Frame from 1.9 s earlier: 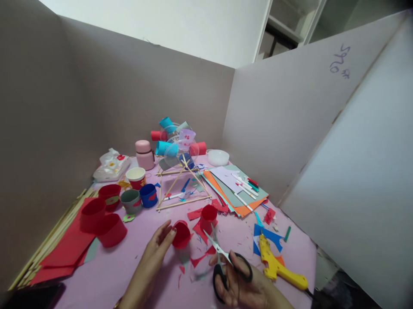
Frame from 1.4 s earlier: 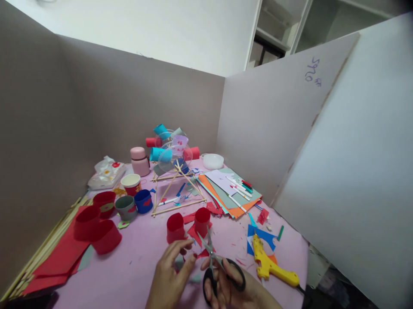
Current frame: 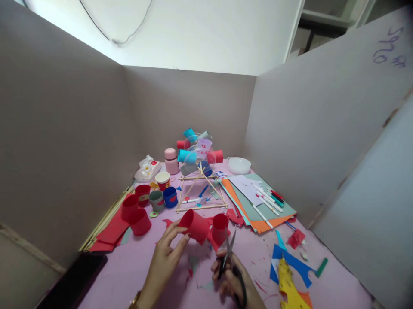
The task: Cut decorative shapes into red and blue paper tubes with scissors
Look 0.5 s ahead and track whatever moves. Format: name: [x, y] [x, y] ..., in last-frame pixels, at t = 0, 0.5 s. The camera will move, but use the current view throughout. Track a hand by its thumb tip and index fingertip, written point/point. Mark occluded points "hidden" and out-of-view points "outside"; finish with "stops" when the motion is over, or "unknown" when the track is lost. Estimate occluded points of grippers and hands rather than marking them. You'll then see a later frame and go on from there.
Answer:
black-handled scissors: [229, 259] [239, 259]
red paper tube: [195, 226] [216, 258]
left hand: [188, 234]/[191, 233] [206, 265]/[205, 261]
right hand: [228, 272]/[217, 258] [228, 276]/[226, 244]

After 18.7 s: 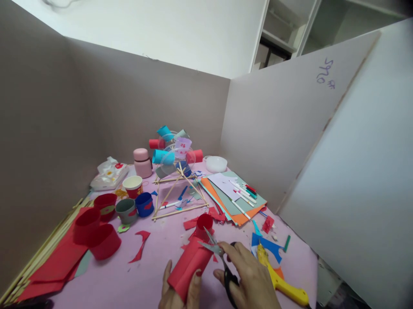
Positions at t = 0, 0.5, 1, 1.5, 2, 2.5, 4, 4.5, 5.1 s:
black-handled scissors: [223, 256] [231, 261] [219, 253] [227, 260] [208, 260] [211, 257] [227, 253] [220, 259] [212, 265]
red paper tube: hidden hidden hidden [180, 259] [172, 247] [176, 239] [207, 251] [203, 267] [190, 281]
right hand: [222, 271]/[216, 247] [215, 271]/[213, 252] [219, 268]/[216, 243] [216, 265]/[217, 243] [208, 265]/[205, 244] [221, 273]/[209, 243] [221, 257]/[214, 241] [223, 249]/[198, 258] [210, 274]/[198, 261]

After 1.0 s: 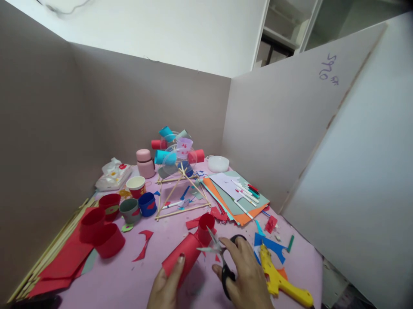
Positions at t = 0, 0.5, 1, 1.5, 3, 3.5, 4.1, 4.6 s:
black-handled scissors: [221, 252] [229, 260] [210, 259] [213, 256] [229, 252] [222, 259] [215, 264] [223, 256]
red paper tube: hidden [182, 258] [174, 246] [178, 238] [209, 250] [205, 266] [192, 280] [205, 276]
right hand: [221, 267]/[218, 242] [218, 264]/[219, 242] [210, 264]/[207, 243] [224, 272]/[211, 242] [223, 256]/[216, 240] [225, 248]/[200, 257] [212, 273]/[200, 260] [221, 280]/[208, 249]

